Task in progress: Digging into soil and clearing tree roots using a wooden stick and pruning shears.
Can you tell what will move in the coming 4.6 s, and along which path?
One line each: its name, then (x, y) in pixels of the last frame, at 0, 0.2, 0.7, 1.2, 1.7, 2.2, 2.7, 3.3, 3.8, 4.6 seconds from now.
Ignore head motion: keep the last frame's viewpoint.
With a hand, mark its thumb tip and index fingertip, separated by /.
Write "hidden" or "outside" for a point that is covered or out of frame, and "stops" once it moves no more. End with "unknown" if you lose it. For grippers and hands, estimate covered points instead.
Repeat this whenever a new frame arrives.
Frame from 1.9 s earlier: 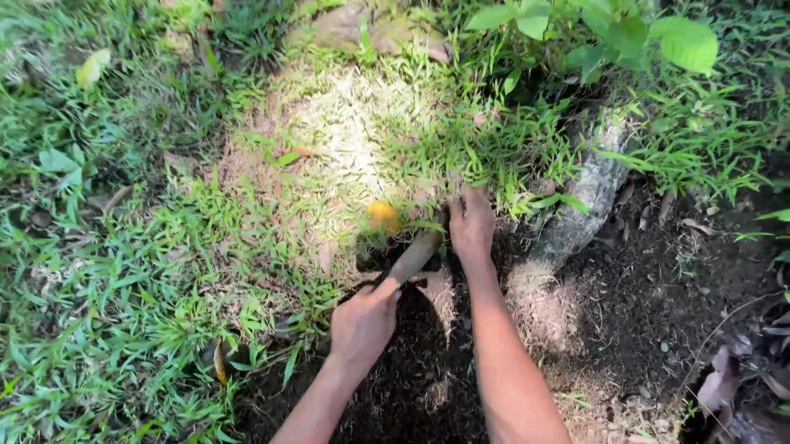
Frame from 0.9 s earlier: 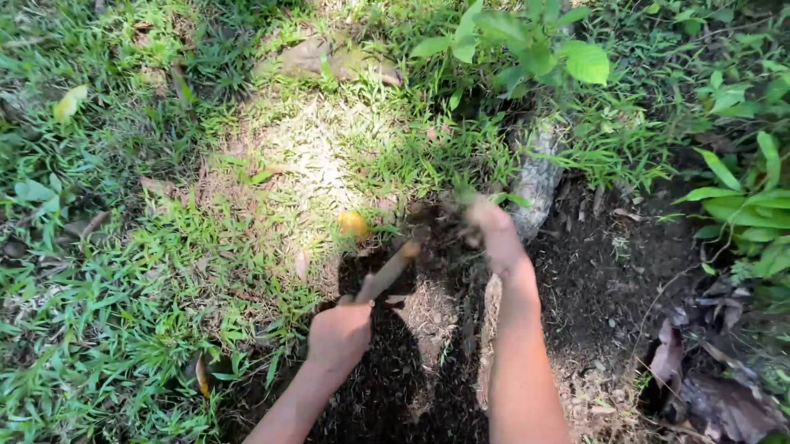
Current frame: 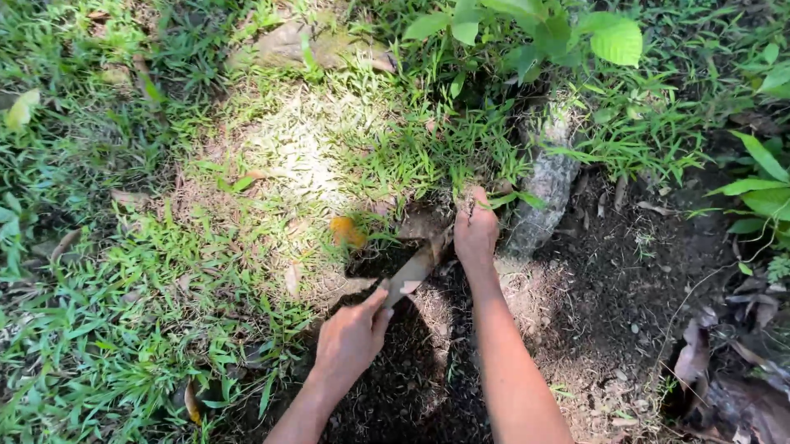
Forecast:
flat wooden-looking digging blade: (412, 271) (424, 249) (418, 279) (442, 261) (443, 286) (452, 257) (424, 271) (451, 258) (430, 244) (408, 284)
clump of grass with soil and roots: (469, 183) (470, 183) (463, 180) (471, 176) (485, 173) (487, 188) (495, 172) (480, 165) (470, 161) (472, 162)
left hand: (392, 305)/(392, 279) (420, 275)/(415, 243) (402, 304)/(406, 277) (433, 286)/(428, 277) (425, 316)/(421, 297) (439, 274)/(438, 274) (403, 303)/(402, 275) (437, 284)/(429, 285) (423, 271)/(419, 272) (383, 330)/(378, 299)
right hand: (464, 209)/(471, 191) (465, 201)/(475, 185) (460, 218)/(454, 209) (463, 227)/(489, 202) (488, 198)/(501, 192) (512, 210)/(523, 195) (478, 205)/(520, 180) (488, 186)/(486, 185) (483, 178)/(482, 175) (473, 199)/(472, 188)

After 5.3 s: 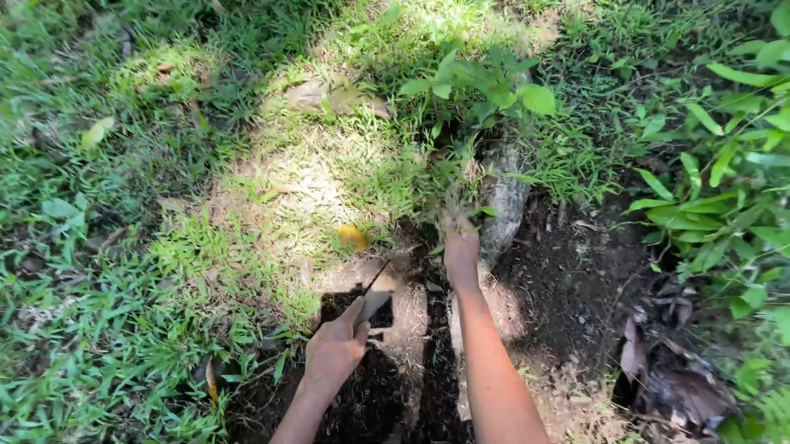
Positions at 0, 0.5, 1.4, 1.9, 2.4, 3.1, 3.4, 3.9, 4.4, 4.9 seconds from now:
flat wooden-looking digging blade: (377, 291) (385, 296) (406, 307) (417, 289) (418, 266) (386, 280) (394, 271) (386, 265) (388, 254) hidden
clump of grass with soil and roots: (457, 195) (612, 258) (594, 310) (575, 279) (621, 391) (604, 390) hidden hidden hidden hidden
left hand: (366, 327)/(359, 301) (368, 333)/(366, 307) (375, 334)/(384, 310) (383, 325)/(387, 301) (390, 299)/(403, 284) (361, 303)/(365, 292) (378, 286)/(367, 298) (375, 286)/(372, 274) (395, 276)/(397, 281) (404, 286)/(404, 288)
right hand: (450, 220)/(450, 211) (642, 258)/(623, 236) (489, 267)/(494, 261) (569, 309)/(583, 292) (628, 395)/(635, 388) (595, 410)/(599, 410) (487, 286)/(490, 275) (428, 297)/(429, 266) (433, 290)/(419, 264) (433, 284)/(424, 265)

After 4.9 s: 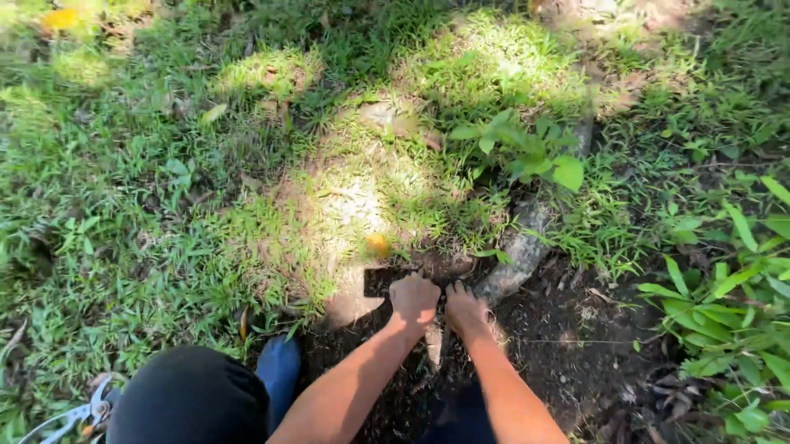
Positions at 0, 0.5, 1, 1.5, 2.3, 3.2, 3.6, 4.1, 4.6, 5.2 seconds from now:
flat wooden-looking digging blade: hidden hidden hidden hidden (427, 300) (431, 297) (441, 307) (506, 238) (484, 271) (457, 267)
tuft of grass and weeds: (467, 226) (467, 226) (467, 226) (481, 233) (497, 215) (489, 229) (494, 227) (512, 185) (511, 217) (509, 222)
left hand: (424, 296)/(423, 298) (431, 290)/(428, 291) (427, 288)/(425, 292) (434, 273)/(425, 274) (409, 326)/(407, 303) (416, 318)/(416, 301) (430, 321)/(432, 314) (498, 262)/(498, 254) (476, 291)/(479, 278) (450, 286)/(451, 270)
right hand: (455, 302)/(452, 282) (442, 302)/(449, 284) (449, 304)/(449, 283) (476, 267)/(494, 249) (516, 244)/(519, 230) (478, 252)/(479, 250) (478, 251)/(488, 249) (518, 200)/(531, 190) (523, 252)/(531, 223) (513, 257)/(518, 264)

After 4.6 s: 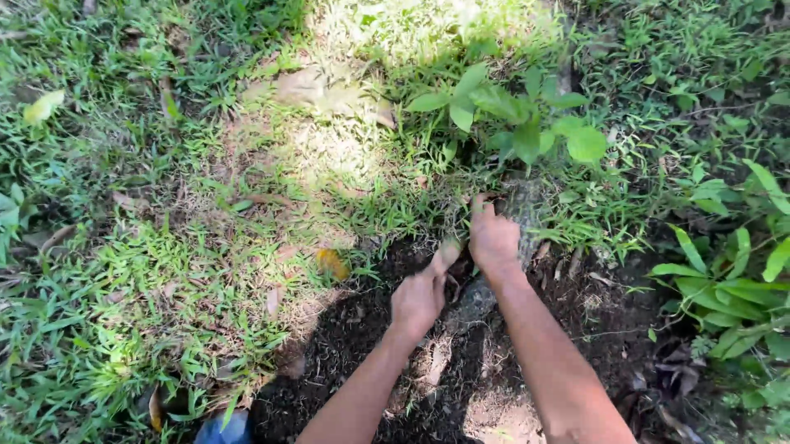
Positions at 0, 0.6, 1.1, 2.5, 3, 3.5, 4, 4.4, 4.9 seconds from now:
flat wooden-looking digging blade: (443, 258) (411, 260) (381, 285) (395, 265) (410, 267) (387, 242) (436, 248) (452, 242) (418, 227)
tuft of grass and weeds: (472, 203) (470, 207) (458, 217) (418, 219) (457, 238) (429, 209) (444, 203) (455, 191) (580, 268)
left hand: (437, 283)/(438, 267) (407, 284)/(404, 264) (373, 314)/(366, 297) (395, 281)/(393, 260) (411, 282)/(415, 259) (389, 271)/(379, 252) (422, 274)/(423, 252) (450, 257)/(448, 244) (398, 273)/(402, 244)
right hand: (483, 226)/(488, 192) (472, 234)/(478, 239) (457, 277)/(466, 262) (441, 251)/(441, 237) (445, 264)/(454, 249) (452, 220)/(450, 193) (478, 205)/(479, 207) (471, 227)/(477, 205) (551, 280)/(547, 276)

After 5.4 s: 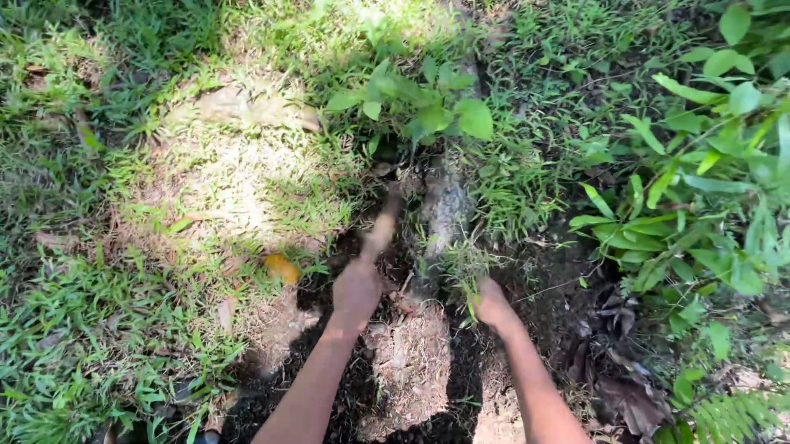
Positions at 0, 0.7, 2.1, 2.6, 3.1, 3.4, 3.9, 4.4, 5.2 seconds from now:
flat wooden-looking digging blade: (380, 232) (412, 272) (323, 250) (319, 220) (297, 224) (295, 237) (295, 240) (307, 244) (297, 241)
left hand: (369, 273)/(365, 239) (392, 314)/(392, 278) (307, 291)/(304, 264) (304, 251)/(301, 238) (287, 267)/(277, 250) (286, 278)/(279, 262) (286, 284)/(277, 264) (297, 289)/(290, 271) (293, 289)/(280, 268)
right hand: (472, 290)/(476, 273) (569, 352)/(581, 340) (395, 187)/(394, 197) (370, 244)/(388, 238) (372, 199)/(376, 200) (375, 200)/(378, 204) (354, 228)/(372, 216) (493, 240)/(511, 230) (351, 210)/(364, 180)

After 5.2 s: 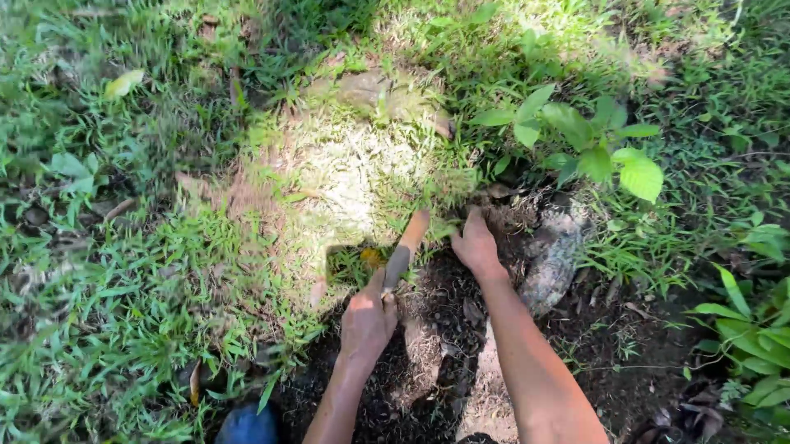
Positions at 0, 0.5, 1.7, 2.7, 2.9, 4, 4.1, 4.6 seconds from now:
flat wooden-looking digging blade: (404, 250) (420, 247) (475, 196) (405, 243) (405, 232) (423, 245) (416, 239) (401, 238)
small wisp of grass: hidden hidden (448, 268) (447, 263) (613, 288) hidden hidden hidden
left hand: (388, 297)/(379, 271) (399, 289)/(396, 265) (436, 195)/(446, 194) (361, 248)/(377, 242) (378, 232)/(371, 234) (388, 242)/(394, 239) (385, 236)/(384, 240) (368, 242)/(382, 236)
right hand: (452, 230)/(474, 205) (495, 256)/(491, 251) (445, 277)/(464, 265) (498, 268)/(488, 274) (626, 304)/(614, 301) (474, 220)/(484, 203) (476, 218)/(483, 207) (521, 214)/(528, 215)

